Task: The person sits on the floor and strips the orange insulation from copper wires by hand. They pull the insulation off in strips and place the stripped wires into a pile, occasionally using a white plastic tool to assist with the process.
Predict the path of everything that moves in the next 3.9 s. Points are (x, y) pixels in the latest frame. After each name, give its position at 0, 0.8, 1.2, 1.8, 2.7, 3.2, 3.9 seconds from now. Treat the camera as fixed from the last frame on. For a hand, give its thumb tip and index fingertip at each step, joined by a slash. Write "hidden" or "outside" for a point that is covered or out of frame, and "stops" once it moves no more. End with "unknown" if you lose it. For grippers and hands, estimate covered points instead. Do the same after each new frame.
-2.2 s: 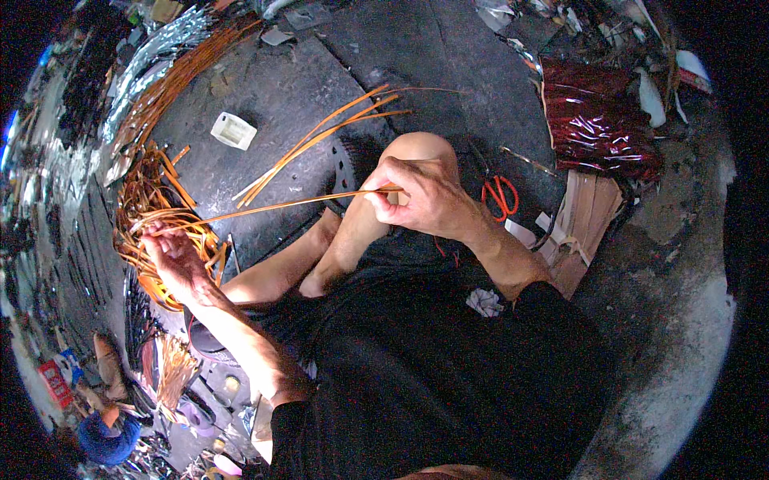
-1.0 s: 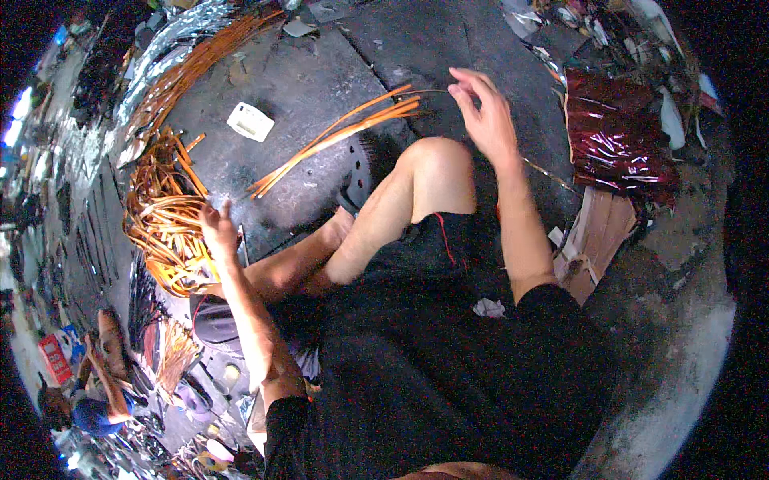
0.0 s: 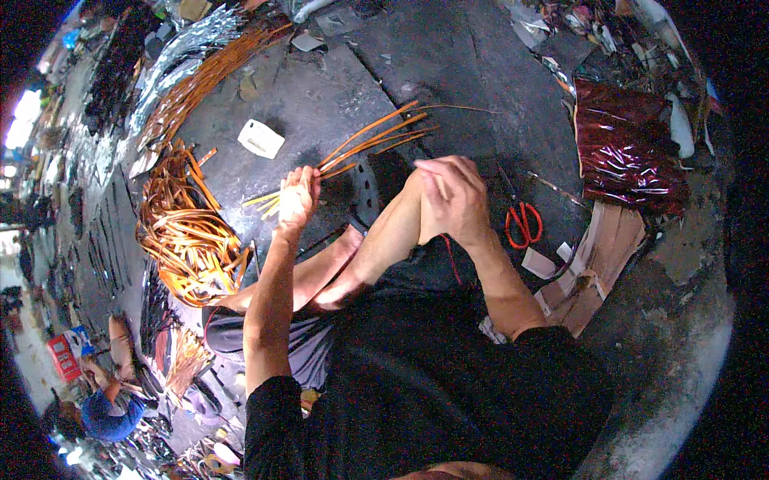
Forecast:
thin orange strip: (334, 170) (292, 199) (299, 209) (302, 216) (347, 171) (339, 159) hidden
small bunch of thin orange strips: (348, 150) (348, 150) (348, 150) (348, 150) (348, 150) (348, 150) (319, 179)
left hand: (315, 183)/(314, 178) (257, 227)/(253, 216) (271, 237)/(268, 226) (297, 239)/(294, 227) (230, 242)/(231, 235) (302, 195)/(291, 177) (297, 197)/(288, 173)
right hand: (427, 173)/(426, 163) (319, 207)/(312, 187) (309, 221)/(307, 206) (321, 230)/(326, 223) (469, 134)/(460, 133) (419, 119)/(414, 103) (336, 191)/(309, 153)

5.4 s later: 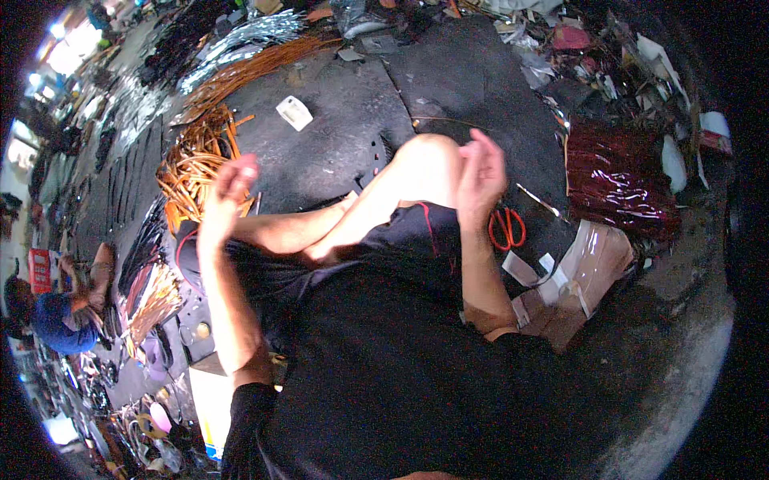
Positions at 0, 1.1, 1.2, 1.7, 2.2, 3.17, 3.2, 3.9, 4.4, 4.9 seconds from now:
flat orange strip: hidden hidden hidden hidden hidden hidden hidden (300, 134) (335, 117) (326, 129)
left hand: (252, 173)/(253, 163) (89, 250)/(91, 238) (84, 229)/(87, 218) (189, 149)/(190, 142) (179, 158)/(177, 157) (192, 159)/(185, 162) (189, 155)/(184, 156) (267, 136)/(264, 142) (306, 140)/(307, 141) (313, 138)/(313, 135)
right hand: (472, 147)/(471, 134) (453, 215)/(464, 196) (455, 215)/(464, 197) (456, 210)/(463, 201) (495, 166)/(492, 168) (287, 134)/(302, 102) (288, 136)/(302, 106) (338, 133)/(341, 138) (362, 87)/(368, 79) (281, 119)/(283, 97)

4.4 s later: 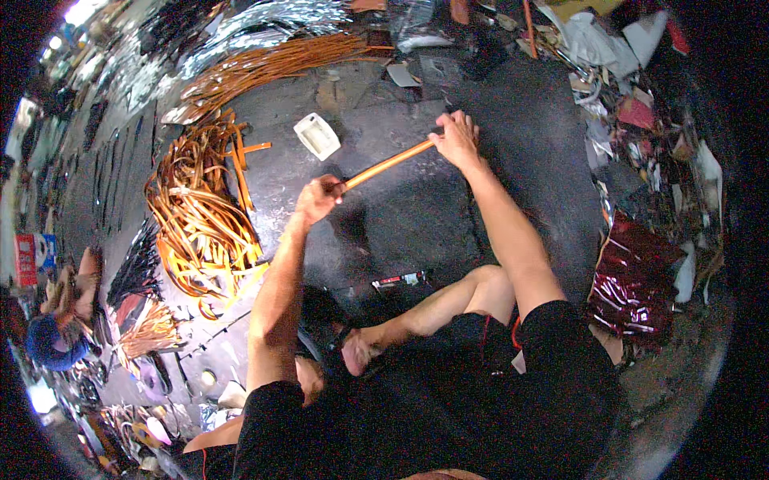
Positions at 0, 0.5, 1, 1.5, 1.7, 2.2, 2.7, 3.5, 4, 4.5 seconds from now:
flat orange strip: (379, 168) (364, 180) (398, 159) (382, 163) (376, 169) (402, 155) (398, 157) (362, 180) (385, 166) (606, 151)
left hand: (338, 190)/(339, 189) (347, 190)/(347, 184) (343, 189)/(346, 180) (340, 187)/(343, 179) (336, 190)/(338, 190) (345, 191)/(347, 189) (347, 191)/(351, 185) (290, 217)/(292, 212) (324, 207)/(328, 196) (616, 132)/(613, 129)
right hand: (419, 136)/(428, 124) (311, 165)/(316, 127) (331, 143)/(345, 135) (447, 153)/(444, 132) (418, 170)/(414, 148) (321, 169)/(324, 132) (327, 153)/(341, 143) (339, 221)/(332, 195) (366, 239)/(359, 222) (406, 186)/(406, 174)

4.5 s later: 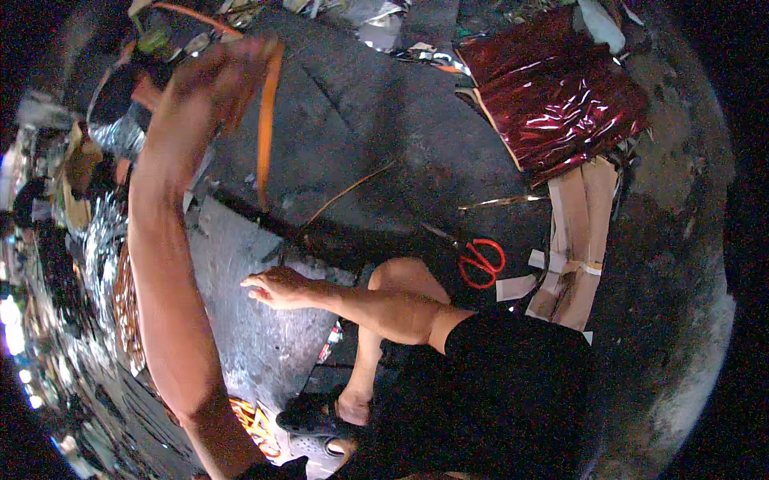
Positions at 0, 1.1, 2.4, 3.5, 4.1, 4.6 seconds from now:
flat orange strip: (268, 102) (413, 141) stops
left hand: (235, 79)/(249, 64) (191, 316)/(188, 301) (198, 425)/(189, 413) (234, 400)/(222, 387) (326, 371)/(323, 369) (265, 371)/(264, 363)
right hand: (251, 298)/(243, 288) (256, 271)/(248, 241) unknown

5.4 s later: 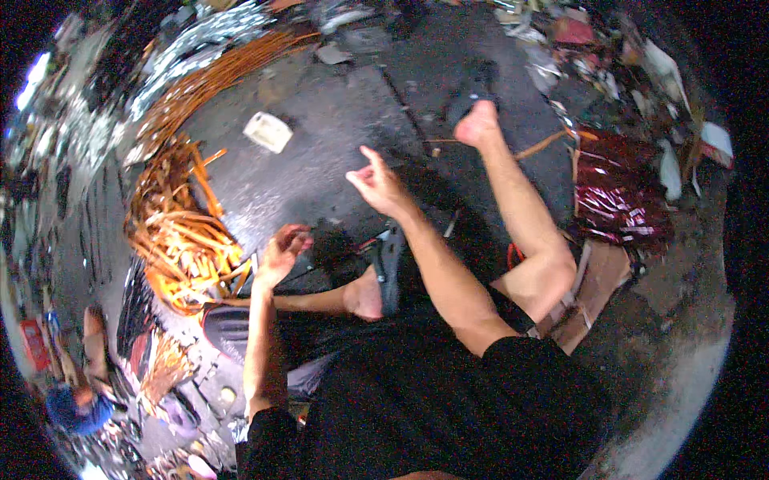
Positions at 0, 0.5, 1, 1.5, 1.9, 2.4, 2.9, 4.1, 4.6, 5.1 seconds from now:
flat orange strip: hidden hidden hidden hidden hidden hidden hidden (297, 206) (319, 173) (315, 171)
left hand: (301, 238)/(305, 230) (447, 275)/(454, 250) (435, 317)/(429, 306) (383, 210)/(379, 203) (279, 231)/(278, 226) (170, 209)/(158, 222) (178, 209)/(167, 219) (262, 229)/(263, 224) (286, 203)/(290, 195) (284, 198)/(288, 187)
right hand: (350, 176)/(364, 147) (601, 273)/(602, 257) (557, 259)/(552, 228) (535, 149)/(540, 135) (341, 153)/(345, 142) (320, 181)/(325, 154) (320, 174)/(323, 156) (330, 180)/(320, 173) (288, 160)/(283, 128) (269, 158)/(275, 136)

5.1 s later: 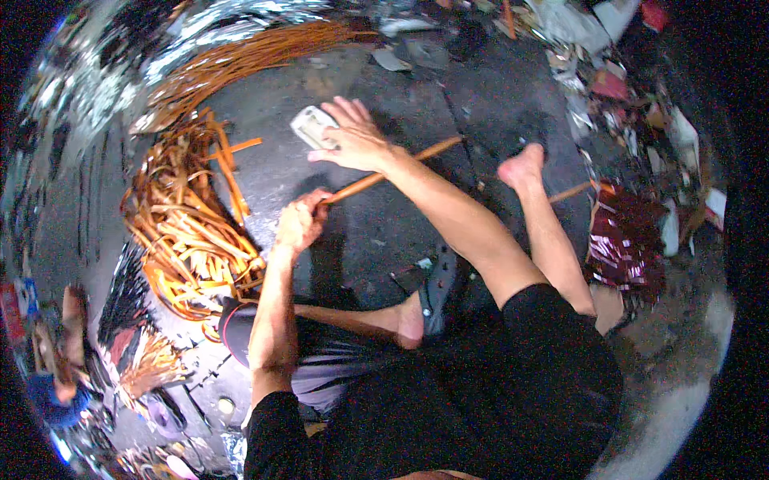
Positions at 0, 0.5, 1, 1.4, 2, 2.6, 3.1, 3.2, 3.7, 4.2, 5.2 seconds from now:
flat orange strip: (361, 185) (376, 179) (374, 179) (362, 186) (382, 177) (355, 189) (378, 184) (382, 182) (551, 105) (516, 24) (493, 85)
left hand: (321, 208)/(328, 197) (314, 207)/(321, 195) (313, 214)/(319, 204) (337, 201)/(340, 194) (339, 197)/(342, 191) (285, 215)/(287, 213) (310, 205)/(317, 195) (310, 206)/(316, 196) (487, 24)/(486, 32) (486, 20)/(479, 20) (257, 229)/(249, 221)
right hand: (313, 162)/(321, 137) (459, 159)/(460, 137) (369, 205)/(362, 181) (322, 165)/(325, 126) (389, 144)/(390, 134) (344, 218)/(338, 193) (312, 253)/(302, 244) (336, 238)/(327, 225) (346, 227)/(342, 205) (340, 229)/(339, 205) (352, 225)/(354, 202)

